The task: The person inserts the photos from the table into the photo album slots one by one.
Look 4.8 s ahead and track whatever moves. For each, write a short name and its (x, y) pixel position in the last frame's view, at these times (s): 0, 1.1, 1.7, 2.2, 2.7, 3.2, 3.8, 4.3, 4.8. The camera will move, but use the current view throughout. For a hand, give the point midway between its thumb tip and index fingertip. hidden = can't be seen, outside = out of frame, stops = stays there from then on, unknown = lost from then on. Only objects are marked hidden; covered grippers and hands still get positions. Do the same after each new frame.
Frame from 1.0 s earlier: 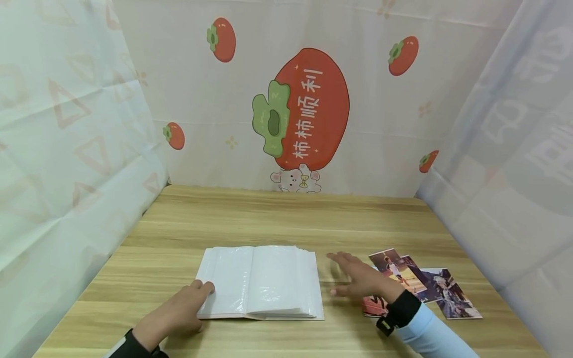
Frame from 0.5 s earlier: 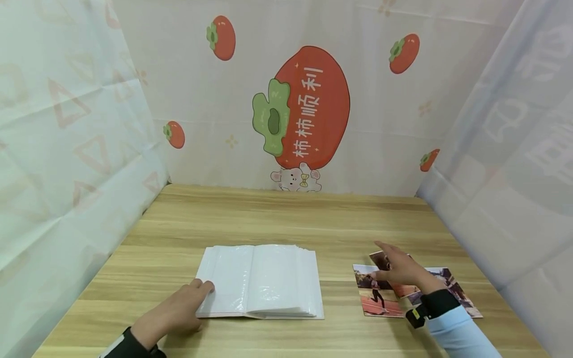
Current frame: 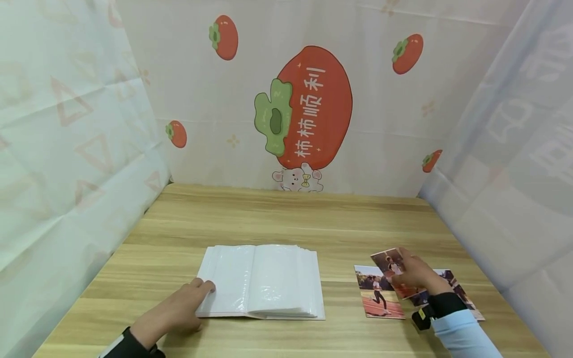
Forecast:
photo of a child in a white shirt: (398, 272) (395, 273) (395, 269) (394, 268) (382, 256) (353, 240) (319, 228) (288, 221) (274, 211)
left hand: (202, 311) (201, 311) (201, 311) (204, 310) (209, 307) (210, 305) (216, 303) stops
right hand: (394, 265) (391, 269) (397, 259) (395, 252) (385, 238) (358, 222) (328, 216) (302, 213) (287, 210)

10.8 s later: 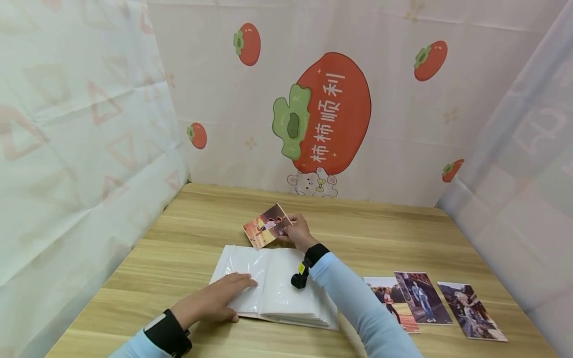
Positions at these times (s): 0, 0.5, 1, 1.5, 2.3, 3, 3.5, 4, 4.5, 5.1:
photo of a child in a white shirt: (268, 227) (264, 227) (266, 229) (263, 232) (256, 240) (250, 251) (248, 262) (245, 272) (244, 281) (244, 283)
left hand: (241, 304) (241, 305) (239, 306) (232, 312) (232, 311) stops
right hand: (283, 225) (279, 226) (280, 224) (276, 225) (268, 228) (258, 236) (251, 244) (248, 251) (247, 257) (249, 251)

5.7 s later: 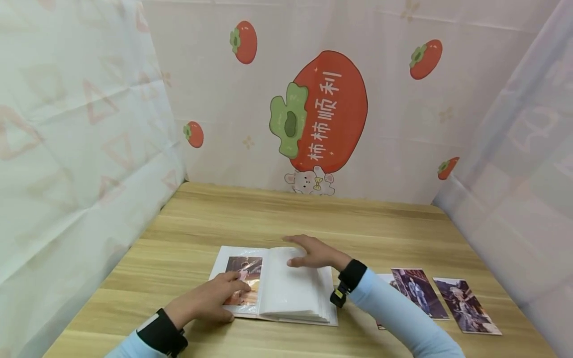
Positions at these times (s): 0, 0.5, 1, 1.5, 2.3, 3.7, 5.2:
left hand: (234, 307) (235, 308) (236, 307) (259, 307) unknown
right hand: (281, 252) (307, 279) (308, 287) (309, 287) (310, 285) (371, 290) (371, 269)

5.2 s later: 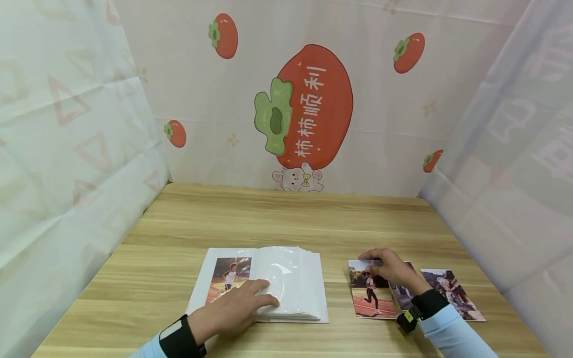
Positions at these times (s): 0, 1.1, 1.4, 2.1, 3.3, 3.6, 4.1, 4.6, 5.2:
photo of a runner in black leggings: (372, 289) (368, 286) (358, 272) (329, 244) (300, 222) (298, 224) (294, 226) (292, 229) (292, 231)
right hand: (360, 265) (360, 259) (354, 248) (330, 223) (315, 218) (313, 220) (308, 222) (305, 221) (304, 220)

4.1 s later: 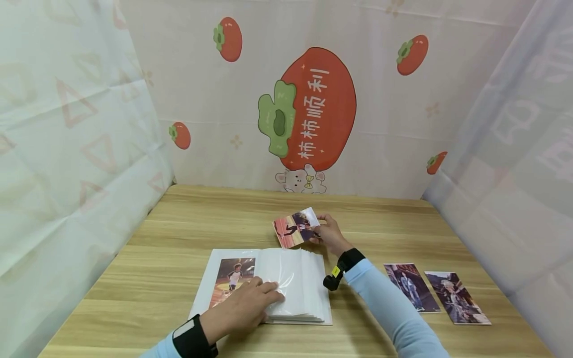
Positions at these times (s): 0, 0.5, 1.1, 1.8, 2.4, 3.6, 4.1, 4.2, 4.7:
photo of a runner in black leggings: (297, 228) (295, 231) (295, 232) (294, 233) (291, 233) (289, 235) (285, 248) (284, 252) (285, 261)
right hand: (311, 223) (309, 222) (307, 221) (305, 222) (300, 219) (296, 219) (289, 231) (287, 234) (283, 244)

